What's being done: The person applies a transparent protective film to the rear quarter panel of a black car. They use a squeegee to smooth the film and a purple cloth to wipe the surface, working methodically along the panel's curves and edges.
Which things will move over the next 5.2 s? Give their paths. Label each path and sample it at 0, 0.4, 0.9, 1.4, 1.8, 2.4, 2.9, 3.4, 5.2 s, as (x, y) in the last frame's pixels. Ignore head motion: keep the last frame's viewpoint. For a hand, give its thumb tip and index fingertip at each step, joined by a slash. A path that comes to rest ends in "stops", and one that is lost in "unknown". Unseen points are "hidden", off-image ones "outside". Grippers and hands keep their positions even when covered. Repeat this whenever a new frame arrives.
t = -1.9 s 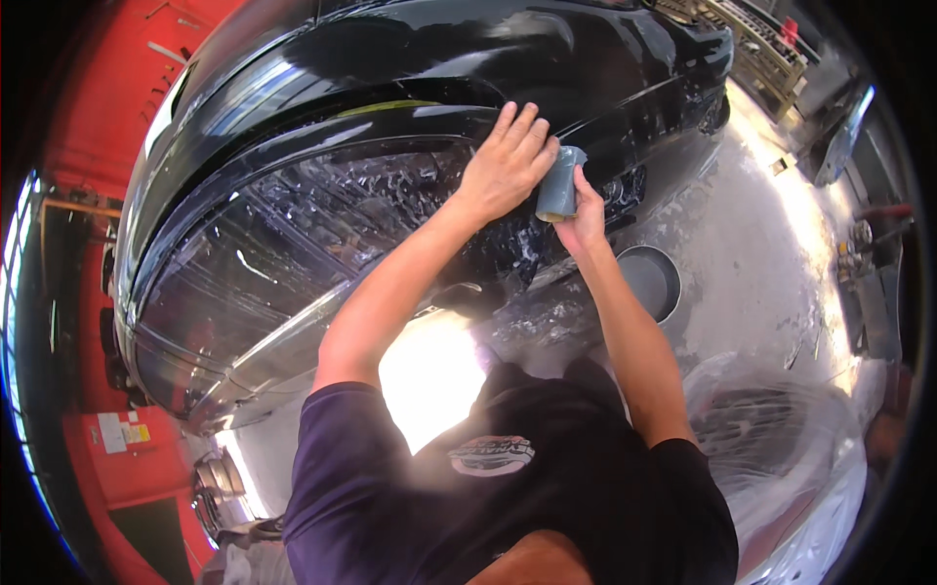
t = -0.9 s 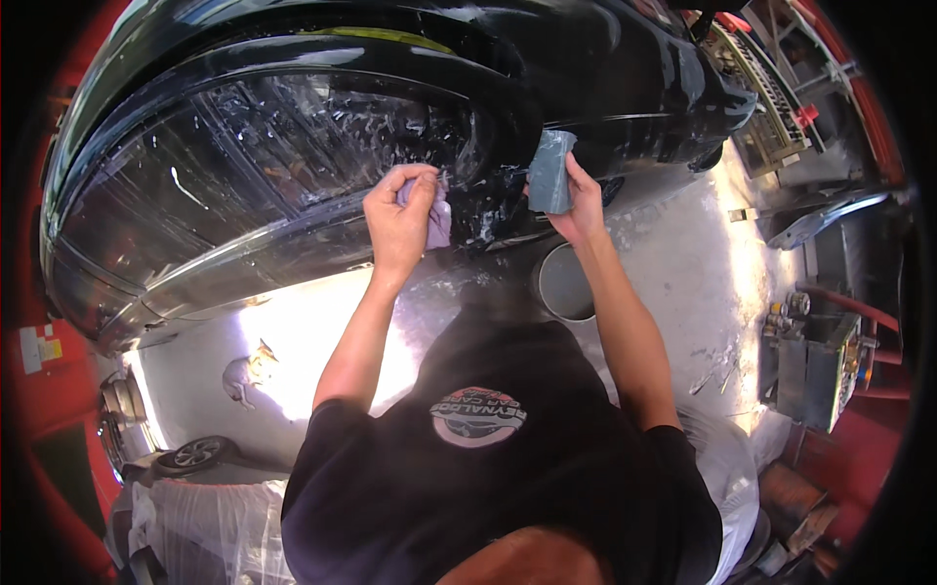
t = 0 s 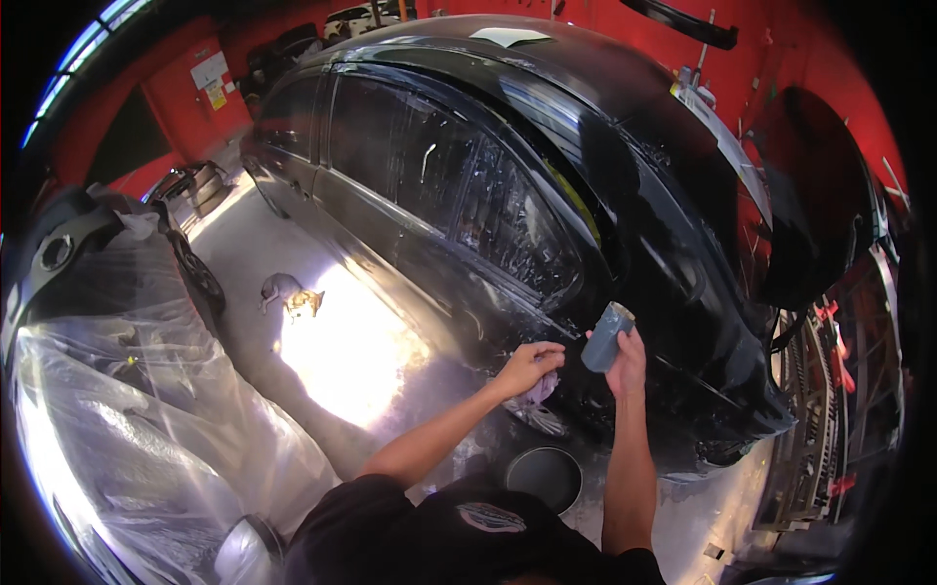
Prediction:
grey-blue sanding block: (606, 338) (599, 357) (591, 368) (556, 365) (565, 383) (495, 397) (431, 424) (439, 436) (565, 324)
purple cloth: (540, 386) (562, 384) (556, 387) (549, 395) (555, 421) (492, 426) (449, 448) (454, 460) (589, 262)
black rear car door: (425, 234) (425, 234) (425, 234) (449, 253) (444, 252) (444, 252) (436, 245) (444, 240) (475, 256)
left hand: (561, 358)/(564, 349) (586, 361)/(594, 347) (582, 368)/(588, 353) (551, 364)/(542, 366) (561, 389)/(549, 388) (484, 392)/(475, 400) (446, 426)/(436, 433) (450, 442)/(443, 450) (577, 326)/(555, 322)
right hand: (619, 332)/(611, 312) (608, 354)/(606, 321) (602, 364)/(595, 337) (582, 356)/(583, 321) (568, 407)/(569, 366) (579, 374)/(590, 343) (592, 288)/(606, 252) (600, 284)/(609, 251) (574, 233)/(569, 209)

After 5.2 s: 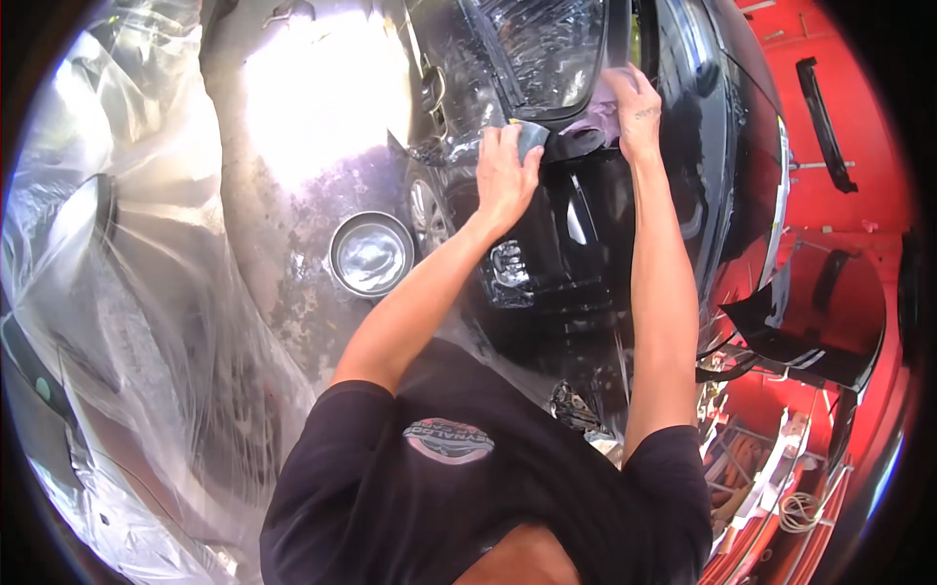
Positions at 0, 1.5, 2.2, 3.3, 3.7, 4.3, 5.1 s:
grey-blue sanding block: (527, 140) (522, 150) (508, 151) (588, 12) outside (586, 76) (592, 56)
purple cloth: (597, 113) (589, 103) (587, 121) (561, 143) (567, 138) (565, 132) (559, 137)
black rear car door: (490, 51) (491, 67) (483, 57) (461, 41) stops
left hand: (538, 152)/(520, 129) (533, 157)/(513, 146) (518, 166)/(502, 144) (584, 34)/(585, 13) (595, 18)/(597, 0) (579, 90)/(592, 62) (584, 81)/(593, 57)
right hand: (606, 69)/(617, 61) (604, 73)/(616, 65) (603, 92)/(601, 69) (587, 124)/(590, 97) (595, 120)/(599, 94) (587, 123)/(588, 99) (584, 120)/(593, 95)

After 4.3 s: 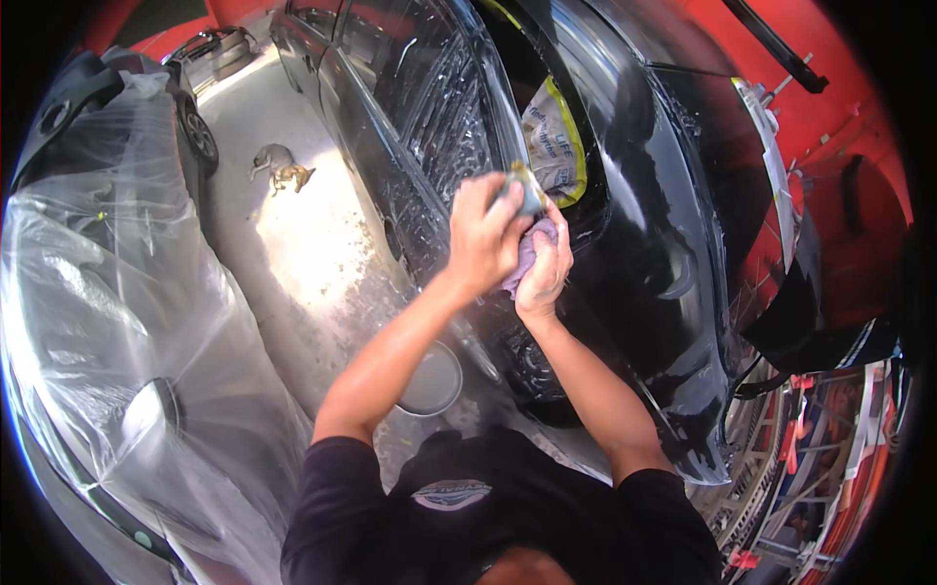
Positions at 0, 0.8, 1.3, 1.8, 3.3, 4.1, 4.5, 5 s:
grey-blue sanding block: (523, 192) (518, 169) (516, 182) (481, 109) (498, 150) (505, 129) (508, 112) (452, 323)
black rear car door: (417, 175) (401, 178) (398, 176) (395, 176) (403, 182) (401, 176) (412, 190) (429, 218)
left hand: (523, 206)/(521, 177) (523, 197)/(518, 174) (521, 210)/(515, 181) (488, 130)/(477, 111) (509, 189)/(498, 163) (514, 158)/(506, 131) (514, 134)/(501, 110) (464, 329)/(440, 312)
right hand: (543, 236)/(538, 203) (538, 238)/(540, 200) (537, 238)/(540, 202) (543, 235)/(543, 201) (543, 242)/(539, 205) (549, 235)/(543, 203) (557, 223)/(551, 191) (539, 220)/(547, 179)

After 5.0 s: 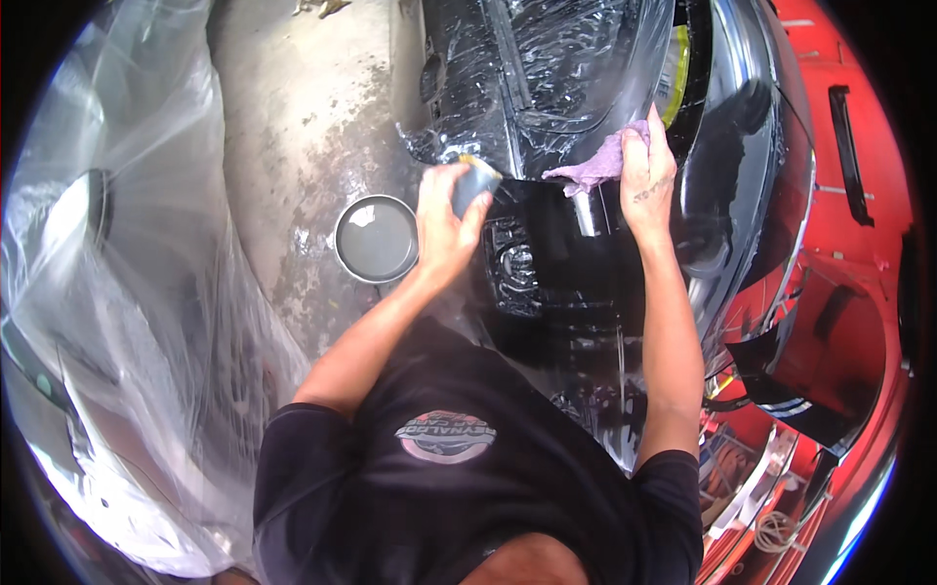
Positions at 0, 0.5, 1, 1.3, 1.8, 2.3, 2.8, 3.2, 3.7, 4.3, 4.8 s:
grey-blue sanding block: (474, 184) (486, 109) (491, 92) (501, 90) (494, 92) (511, 124) (525, 156) (526, 156) (526, 141) (533, 150) (471, 208)
purple cloth: (600, 161) (594, 158) (589, 158) (598, 158) (593, 159) (590, 158) (581, 157) (582, 155) (586, 154) (597, 169) (663, 183)
black rear car door: (508, 66) (510, 59) (507, 39) (519, 38) (515, 44) (504, 65) (504, 70) (501, 64) (493, 55) (496, 68) (495, 83)
left hand: (485, 197)/(466, 167) (488, 134)/(490, 114) (482, 103)/(499, 86) (489, 102)/(505, 84) (485, 110)/(496, 90) (513, 138)/(505, 114) (536, 163)/(514, 152) (532, 159)/(514, 149) (536, 157)/(520, 138) (537, 164)/(524, 142) (449, 187)/(470, 176)
right hand: (628, 131)/(648, 102) (617, 130)/(640, 95) (608, 135)/(631, 101) (620, 135)/(647, 106) (616, 138)/(637, 110) (615, 128)/(640, 103) (610, 124)/(635, 97) (610, 119)/(633, 95) (607, 131)/(632, 96) (615, 143)/(644, 103) (674, 160)/(698, 130)

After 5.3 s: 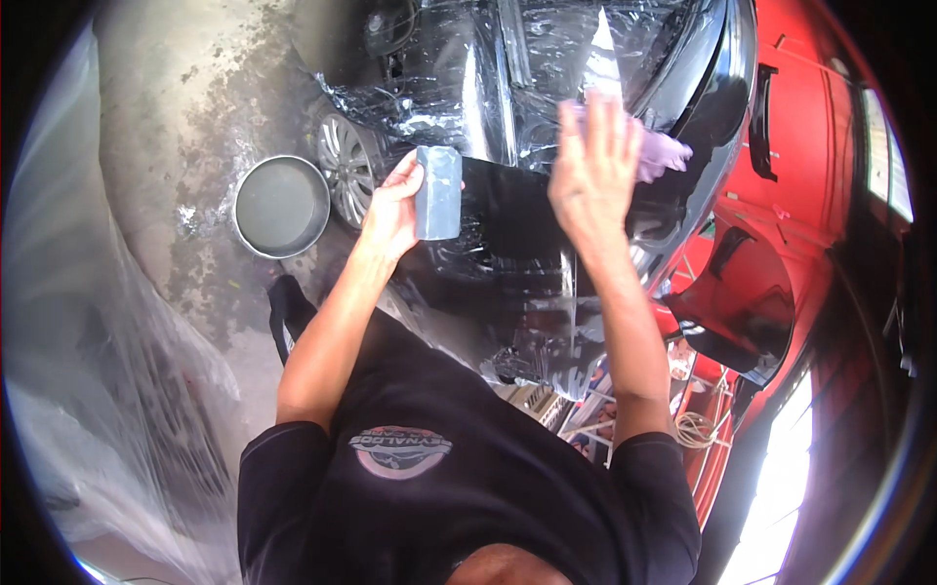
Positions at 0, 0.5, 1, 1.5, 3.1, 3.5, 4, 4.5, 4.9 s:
grey-blue sanding block: (438, 192) (431, 192) (436, 191) (437, 189) (661, 102) (654, 100) (606, 150) (644, 123) (645, 120)
purple cloth: (644, 146) (573, 145) (645, 162) (590, 219) (578, 170) (576, 181) (572, 180) (561, 185) (556, 184)
black rear car door: (509, 51) (509, 51) (509, 51) (509, 51) (533, 16) (552, 18) (545, 26) (544, 12) (546, 12)
left hand: (419, 166)/(438, 152) (413, 165)/(436, 152) (417, 163)/(440, 151) (421, 161)/(441, 148) (633, 125)/(666, 112) (629, 116)/(662, 103) (586, 167)/(619, 154) (620, 137)/(653, 129) (624, 134)/(656, 124)
right hand: (567, 146)/(569, 103) (506, 178)/(495, 145) (566, 164)/(562, 118) (560, 242)/(549, 220) (606, 161)/(604, 117) (600, 168)/(609, 121) (595, 161)/(601, 117) (588, 170)/(602, 122) (588, 170)/(603, 124)

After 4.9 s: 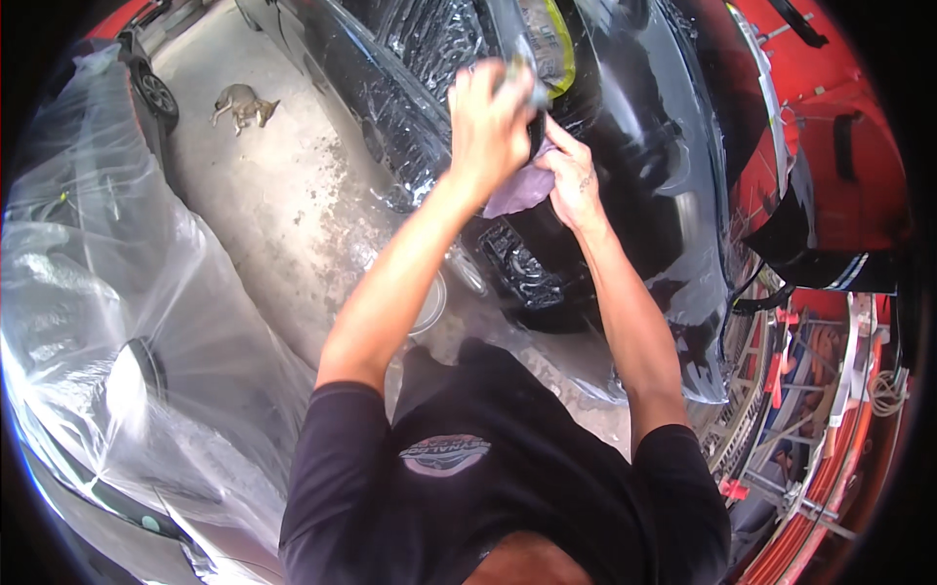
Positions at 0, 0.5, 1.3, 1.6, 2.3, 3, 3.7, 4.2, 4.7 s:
grey-blue sanding block: (524, 83) (515, 53) outside (496, 43) outside outside outside outside outside
purple cloth: (523, 187) (530, 183) (517, 189) (529, 163) (515, 108) (535, 108) stops
black rear car door: (403, 80) (401, 79) (367, 63) (370, 48) (344, 42) (386, 33) (364, 36) (358, 29) (364, 28)
left hand: (525, 108)/(529, 79) (519, 75)/(519, 47) (474, 7)/outside (502, 68)/(498, 32) outside outside outside outside outside
right hand: (539, 157)/(528, 110) (534, 159)/(521, 107) (528, 162)/(508, 115) (540, 130)/(528, 102) (499, 88)/(506, 51) (516, 94)/(521, 62) (527, 92)/(531, 63) stops

